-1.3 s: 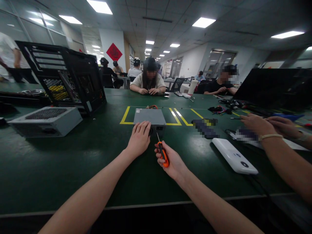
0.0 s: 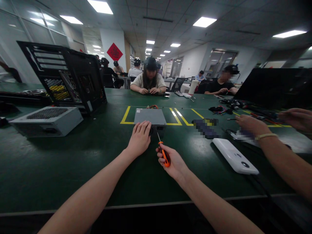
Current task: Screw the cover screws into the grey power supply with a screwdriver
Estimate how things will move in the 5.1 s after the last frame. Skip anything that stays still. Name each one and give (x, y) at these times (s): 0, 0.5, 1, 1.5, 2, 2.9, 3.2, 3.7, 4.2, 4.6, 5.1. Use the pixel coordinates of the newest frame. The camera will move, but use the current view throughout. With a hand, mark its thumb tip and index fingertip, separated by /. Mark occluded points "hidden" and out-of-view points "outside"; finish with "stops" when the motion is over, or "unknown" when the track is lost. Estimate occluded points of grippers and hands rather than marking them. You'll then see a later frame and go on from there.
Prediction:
orange and black screwdriver: (164, 153) (163, 153) (163, 153) (164, 153) (165, 152) (166, 151) (163, 153) (166, 147) (160, 144) (167, 143) (170, 141)
right hand: (160, 145)/(160, 146) (161, 144)/(158, 146) (162, 144)/(157, 146) (161, 144)/(159, 146) (162, 144)/(159, 146) (164, 142)/(162, 145) (163, 144)/(157, 146) (165, 149)/(164, 142) (160, 154)/(155, 147) (165, 151)/(158, 147) (166, 150)/(161, 144)

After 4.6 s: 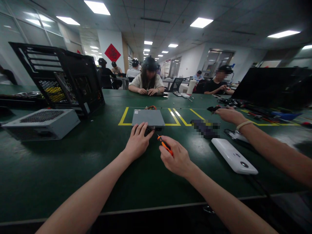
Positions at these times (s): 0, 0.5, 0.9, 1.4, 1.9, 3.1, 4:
right hand: (163, 153)/(156, 149) (164, 152)/(159, 145) (165, 148)/(164, 142) (165, 147)/(166, 141) (166, 148)/(166, 141) (163, 151)/(158, 144) (163, 149)/(163, 140)

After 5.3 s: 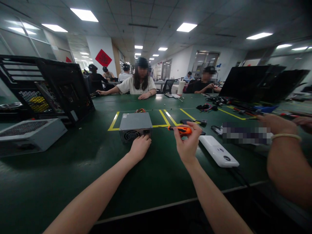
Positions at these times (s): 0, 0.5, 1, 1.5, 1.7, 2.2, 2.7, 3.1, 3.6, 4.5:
orange and black screwdriver: (179, 130) (169, 135) (165, 134) (163, 153) (161, 154) (156, 162) (155, 159) (161, 145) (157, 144) (155, 141)
small cover screw: hidden hidden hidden (141, 141) (141, 142) (140, 142) (135, 141) (144, 131) stops
left hand: (151, 143)/(150, 144) (142, 149)/(143, 149) (140, 146)/(143, 146) (140, 139)/(141, 142) (140, 140)/(142, 143) (140, 140)/(141, 143) (137, 136)/(144, 141) (142, 143)/(146, 145) (143, 143)/(146, 144) (132, 138)/(137, 133)
right hand: (175, 130)/(187, 123) (166, 132)/(170, 120) (161, 138)/(170, 122) (157, 151)/(164, 144) (155, 150)/(156, 143) (151, 159)/(148, 151) (151, 156)/(148, 151) (158, 147)/(161, 152) (155, 146)/(155, 148) (157, 148)/(152, 144)

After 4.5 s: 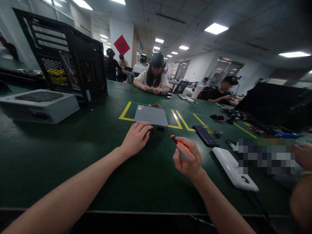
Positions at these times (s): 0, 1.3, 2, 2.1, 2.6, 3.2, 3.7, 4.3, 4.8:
orange and black screwdriver: (178, 143) (179, 144) (178, 143) (181, 144) (173, 153) (174, 144) (177, 142) (172, 142) (177, 148)
right hand: (176, 151)/(176, 145) (177, 149)/(178, 142) (178, 149)/(179, 142) (180, 150)/(183, 144) (171, 159)/(175, 151) (175, 151)/(171, 147) (177, 150)/(180, 143) (173, 153)/(173, 144) (174, 154)/(177, 148)

